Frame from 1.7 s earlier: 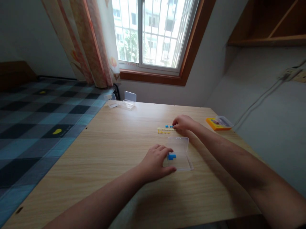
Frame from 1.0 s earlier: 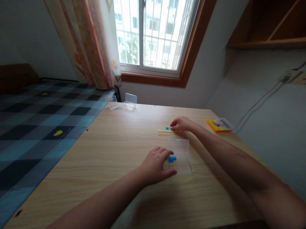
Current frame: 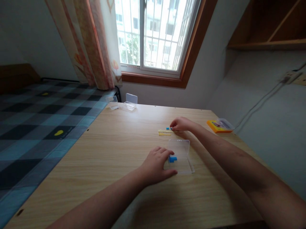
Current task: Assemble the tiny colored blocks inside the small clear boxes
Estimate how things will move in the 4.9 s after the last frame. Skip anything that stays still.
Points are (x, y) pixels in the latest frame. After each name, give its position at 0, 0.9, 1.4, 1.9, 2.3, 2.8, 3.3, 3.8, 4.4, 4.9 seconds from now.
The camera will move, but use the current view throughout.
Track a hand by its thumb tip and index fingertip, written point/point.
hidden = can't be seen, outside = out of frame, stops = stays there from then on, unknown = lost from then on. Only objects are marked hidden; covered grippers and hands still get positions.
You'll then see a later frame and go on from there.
tiny blue block: (171, 128) (182, 167) (178, 166) (175, 161) (174, 161) (174, 160) hidden hidden hidden hidden
tiny blue block: (174, 128) (174, 128) (174, 128) (174, 128) (174, 128) (174, 128) (174, 128) (172, 129) (181, 163) (180, 164)
right hand: (173, 129)/(171, 129) (186, 165)/(184, 169) (181, 166)/(180, 169) (180, 163)/(179, 167) (180, 164)/(180, 168) (190, 147)/(186, 146) (176, 127)/(174, 128) (173, 127)/(171, 128) (184, 164)/(183, 168) (184, 164)/(182, 169)

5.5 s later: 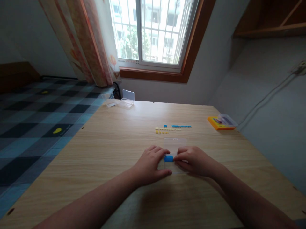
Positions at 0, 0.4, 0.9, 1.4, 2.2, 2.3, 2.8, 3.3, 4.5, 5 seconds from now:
tiny blue block: (166, 127) (166, 127) (166, 127) (166, 127) (168, 120) (176, 121) (178, 160) (175, 161) (174, 157) (174, 157)
right hand: (177, 162)/(175, 166) (177, 163)/(175, 167) (181, 156)/(177, 157) (172, 123)/(170, 124) (171, 122)/(169, 122) (177, 123)/(175, 123) (180, 161)/(178, 164) (179, 162)/(177, 165) (178, 160)/(176, 162) (181, 155)/(178, 155)

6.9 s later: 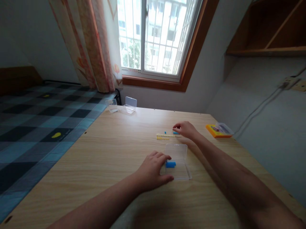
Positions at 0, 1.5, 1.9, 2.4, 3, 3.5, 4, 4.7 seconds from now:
tiny blue block: (174, 130) (177, 163) (177, 163) (177, 163) (176, 164) (176, 164) (176, 164) hidden
tiny blue block: (165, 133) (165, 133) (165, 133) (165, 133) (165, 133) (165, 133) (169, 129) (179, 170)
right hand: (175, 129)/(174, 130) (181, 165)/(177, 168) (181, 165)/(178, 169) (181, 165)/(180, 170) (189, 150)/(184, 150) (164, 130)/(168, 132) (171, 129)/(171, 130) (181, 170)/(180, 173)

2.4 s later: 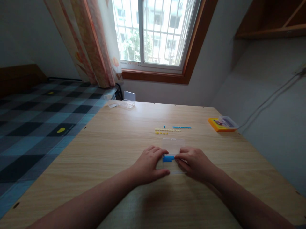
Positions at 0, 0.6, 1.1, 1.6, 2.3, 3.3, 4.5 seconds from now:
tiny blue block: (164, 127) (164, 127) (164, 127) (168, 123) (176, 164) (173, 160) (173, 160)
right hand: (178, 160)/(177, 164) (186, 145)/(181, 144) (163, 125)/(167, 126) (169, 124)/(170, 124) (178, 164)/(177, 168) (178, 163)/(175, 165) (184, 125)/(182, 124)

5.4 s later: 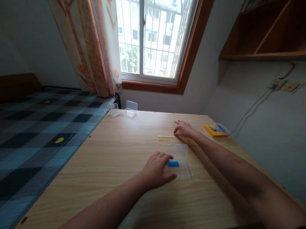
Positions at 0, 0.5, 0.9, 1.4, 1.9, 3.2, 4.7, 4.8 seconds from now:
tiny blue block: (175, 134) (174, 132) (199, 142) (185, 167) (183, 165) (181, 162) stops
right hand: (176, 134)/(174, 133) (176, 132)/(174, 132) (198, 144)/(196, 143) (187, 167)/(187, 172) (186, 167)/(186, 172) (185, 165)/(182, 168) stops

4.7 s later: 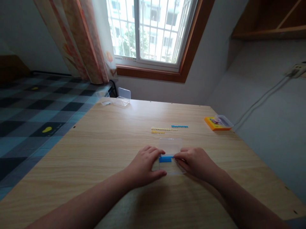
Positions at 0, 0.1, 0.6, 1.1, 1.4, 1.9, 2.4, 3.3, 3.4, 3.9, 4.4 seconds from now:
right hand: (177, 160)/(174, 162) (177, 159)/(174, 163) (176, 160)/(174, 163) (179, 162)/(178, 165) (179, 161)/(178, 166) (177, 160)/(175, 164) (177, 161)/(175, 164) (178, 160)/(176, 164) (181, 157)/(179, 159) (182, 126)/(179, 125) (173, 126)/(172, 125)

